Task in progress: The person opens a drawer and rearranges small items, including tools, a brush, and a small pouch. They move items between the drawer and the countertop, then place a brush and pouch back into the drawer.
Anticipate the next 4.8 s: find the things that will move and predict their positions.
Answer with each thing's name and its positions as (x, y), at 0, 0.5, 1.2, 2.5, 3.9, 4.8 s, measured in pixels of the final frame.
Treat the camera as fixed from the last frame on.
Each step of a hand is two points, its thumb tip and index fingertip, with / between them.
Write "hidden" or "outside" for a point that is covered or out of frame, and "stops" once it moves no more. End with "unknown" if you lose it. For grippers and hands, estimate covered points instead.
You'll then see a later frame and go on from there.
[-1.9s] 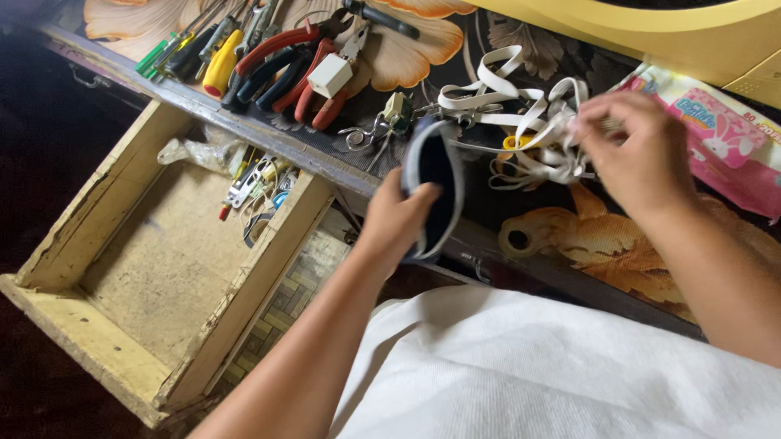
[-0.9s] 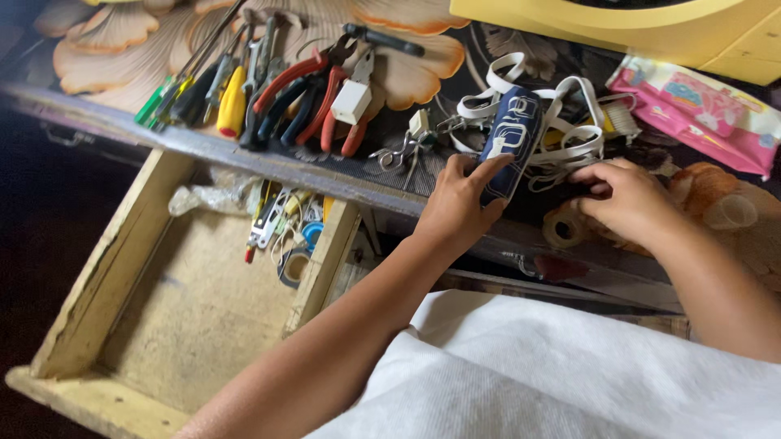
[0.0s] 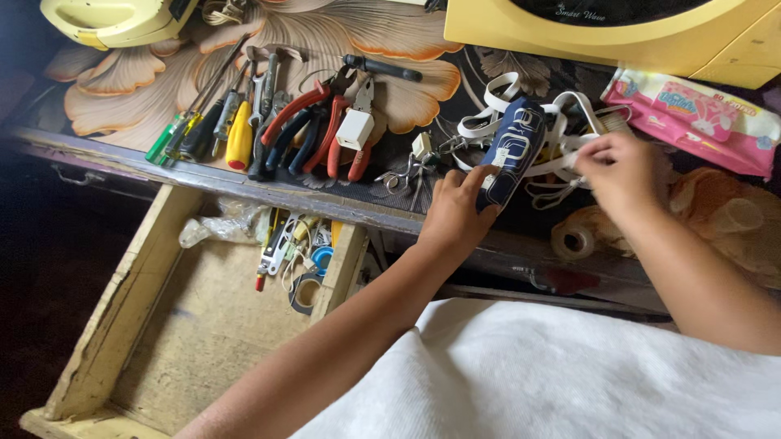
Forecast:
navy blue zip pouch: (512, 149) (533, 127) (519, 145) stops
left hand: (497, 212)/(496, 168) (544, 180)/(531, 133) (531, 145)/(534, 157) (292, 201)/(296, 195) (252, 256)/(256, 231) (262, 259)/(267, 240)
right hand: (574, 156)/(583, 153) (580, 146)/(570, 135) (548, 146)/(543, 140) (312, 208)/(312, 200) (293, 264)/(290, 259) (303, 260)/(296, 246)

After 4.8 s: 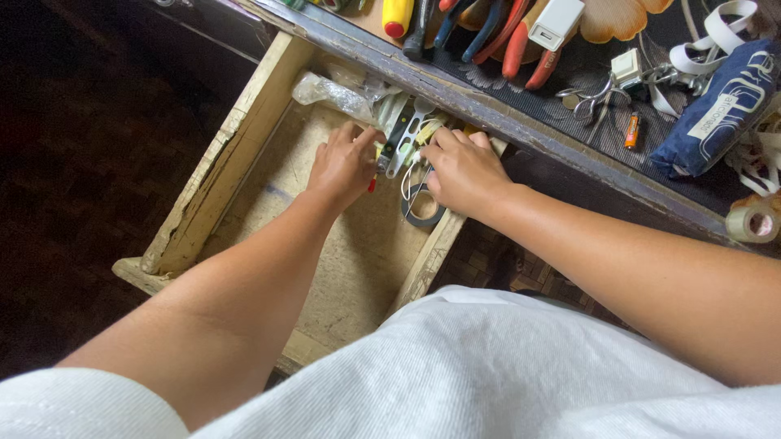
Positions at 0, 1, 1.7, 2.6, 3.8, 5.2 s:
crumpled clear plastic bag: (333, 95) (333, 95) (333, 95) (333, 95) (318, 92) (299, 142)
long flat white-green packet: (388, 113) (388, 113) (382, 115) (334, 210) (327, 111) (342, 119)
white measuring spoon: (408, 137) (408, 137) (408, 137) (376, 235) (353, 205) (353, 205)
black-handled can opener: (395, 137) (391, 140) (386, 139) (328, 250) (282, 238) (282, 238)
yellow brush with red tip: (376, 171) (374, 133) hidden hidden hidden hidden
left hand: (370, 160)/(381, 140) (377, 144)/(373, 121) (384, 159)/(384, 139) (324, 264)/(323, 246) (316, 106)/(285, 109) (316, 158)/(317, 151)
right hand: (434, 176)/(426, 157) (415, 183)/(395, 150) (417, 190)/(403, 156) (397, 254)/(372, 235) (382, 118)/(389, 119) (355, 113)/(350, 124)

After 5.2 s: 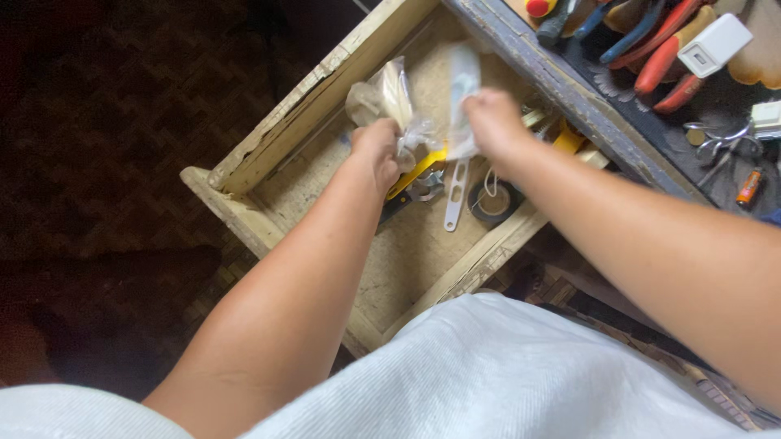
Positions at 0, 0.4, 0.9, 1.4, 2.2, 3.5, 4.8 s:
crumpled clear plastic bag: (386, 107) (405, 102) (416, 77) (435, 53) (452, 41) (437, 31) (444, 52)
long flat white-green packet: (463, 98) (469, 51) (482, 61) hidden hidden hidden hidden
left hand: (400, 129)/(401, 123) (416, 120)/(415, 113) (430, 96)/(401, 99) (444, 69)/(410, 75) (454, 57)/(443, 58) (445, 39)/(430, 37) (426, 35)/(407, 39)
right hand: (463, 96)/(452, 106) (488, 62)/(487, 69) (544, 92)/(517, 82) (503, 82)/(494, 72) (477, 96)/(491, 66) (450, 136)/(471, 108) (475, 123)/(490, 81)

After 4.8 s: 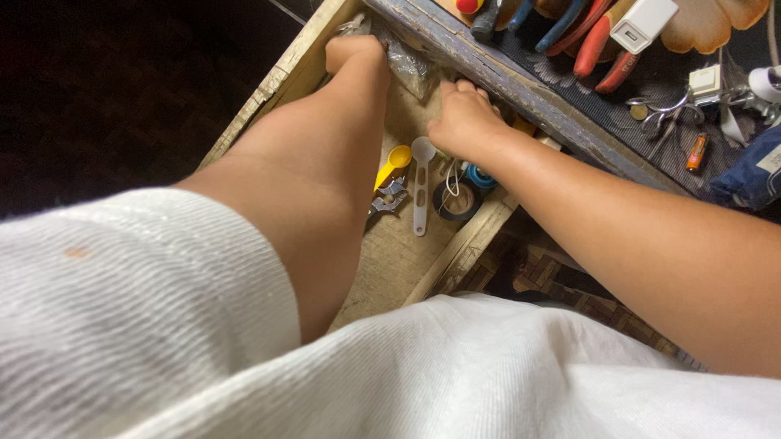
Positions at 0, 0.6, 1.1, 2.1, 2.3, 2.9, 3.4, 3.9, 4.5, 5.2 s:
crumpled clear plastic bag: (397, 56) (407, 67) (412, 70) (404, 68) stops
yellow measuring spoon: (393, 166) (393, 166) (393, 166) (393, 165) (395, 161) (431, 110) (419, 125) (452, 120) (453, 117) (444, 133)
white measuring spoon: (421, 185) (421, 185) (421, 185) (422, 175) (430, 160) (442, 133) (444, 144) hidden hidden hidden
left hand: (379, 40)/(361, 46) (393, 50)/(367, 25) (408, 92)/(376, 36) (379, 186)/(370, 173) (381, 179)/(373, 176) (412, 129)/(405, 120) (405, 148)/(393, 141) (441, 142)/(436, 121) (455, 137)/(430, 121) (463, 179)/(450, 154)
right hand: (435, 124)/(446, 80) (438, 137)/(434, 107) (450, 195)/(443, 147) (442, 175)/(442, 132) (444, 159)/(456, 117) (439, 185)/(432, 143) (452, 171)/(450, 143) (479, 177)/(470, 151) (481, 179)/(471, 154) (479, 194)/(476, 180)

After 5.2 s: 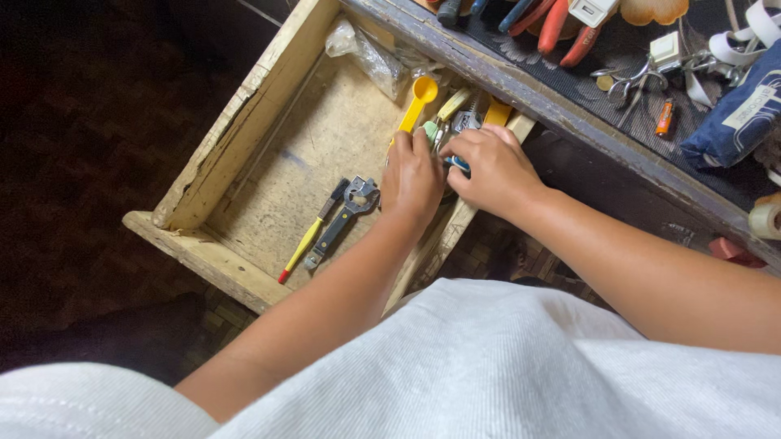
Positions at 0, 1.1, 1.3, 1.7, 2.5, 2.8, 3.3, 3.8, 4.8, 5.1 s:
black-handled can opener: (340, 223) (349, 238) (377, 258) (404, 252) stops
yellow brush with red tip: (311, 234) (342, 225) (370, 252) (394, 247) (378, 279) stops
long metal nail: hidden (380, 205) (380, 205) (380, 205) (386, 232) (396, 232) (399, 231) (392, 224) (391, 212) (391, 212)
left hand: (439, 160)/(423, 137) (345, 252)/(330, 233) (369, 274)/(355, 249) (397, 269)/(384, 254) (378, 239)/(374, 232) (384, 238)/(386, 233) (380, 246)/(382, 237) (374, 237)/(371, 225) (395, 136)/(402, 122) (392, 144)/(392, 123)
right hand: (453, 171)/(449, 158) (465, 175)/(443, 160) (467, 175)/(445, 160) (441, 170)/(428, 162) (487, 147)/(475, 141) (487, 153)/(470, 146) (457, 171)/(420, 136) (462, 135)/(452, 91) (463, 173)/(454, 135) (466, 172)/(456, 133)

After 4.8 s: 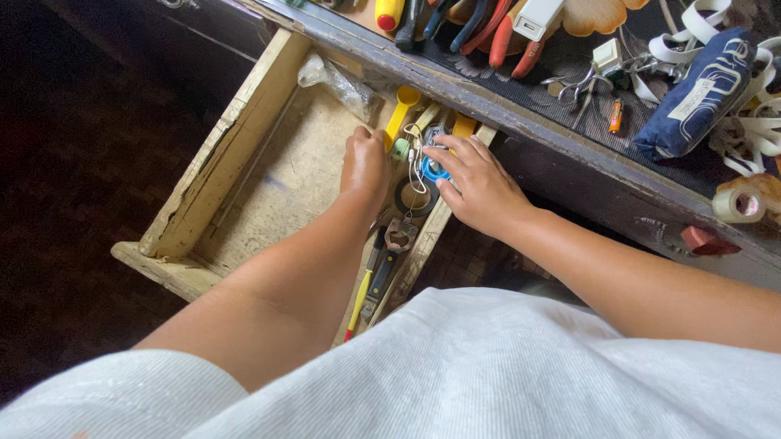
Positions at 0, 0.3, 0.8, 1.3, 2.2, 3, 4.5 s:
navy blue zip pouch: (698, 98) (698, 98) (698, 98) (698, 98) (698, 98) (688, 100) (669, 145)
long metal nail: (377, 224) (377, 224) (387, 225) (378, 232) hidden (339, 260) (339, 260)
left hand: (378, 155)/(384, 142) (375, 163)/(373, 143) (372, 222)/(370, 206) (361, 251)/(358, 249) (374, 236)/(372, 225) (711, 129)/(697, 88) (726, 152)/(697, 126)
right hand: (440, 184)/(428, 149) (443, 183)/(429, 148) (442, 182)/(428, 147) (442, 185)/(426, 155) (464, 173)/(451, 131) outside outside

